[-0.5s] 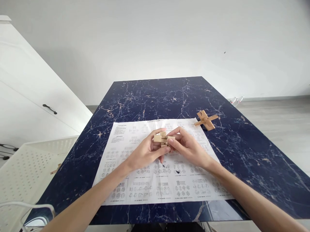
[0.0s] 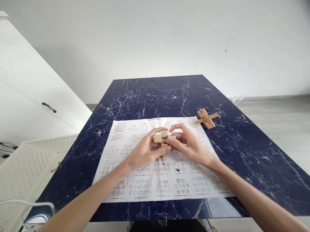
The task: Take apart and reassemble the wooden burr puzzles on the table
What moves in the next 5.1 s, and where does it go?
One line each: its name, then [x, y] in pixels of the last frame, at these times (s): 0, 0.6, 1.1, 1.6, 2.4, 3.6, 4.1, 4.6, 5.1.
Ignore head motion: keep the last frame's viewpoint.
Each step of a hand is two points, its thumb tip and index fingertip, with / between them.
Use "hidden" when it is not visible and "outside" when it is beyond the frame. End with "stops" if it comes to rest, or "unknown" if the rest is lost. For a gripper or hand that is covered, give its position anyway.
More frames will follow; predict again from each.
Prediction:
light wooden burr puzzle: [163, 138] [165, 140] [165, 141] [165, 141] [152, 126] [163, 135] [163, 137] [163, 137] [165, 143]
left hand: [172, 148]/[169, 131] [167, 140]/[169, 135] [169, 141]/[171, 134] [176, 157]/[171, 135] [160, 131]/[157, 122] [172, 148]/[164, 125] [172, 149]/[165, 128] [173, 151]/[167, 129] [175, 158]/[172, 132]
right hand: [168, 138]/[169, 134] [170, 132]/[175, 140] [169, 132]/[174, 143] [168, 135]/[174, 144] [161, 148]/[164, 135] [171, 138]/[159, 134] [169, 140]/[161, 133] [169, 140]/[163, 140] [171, 137]/[178, 149]

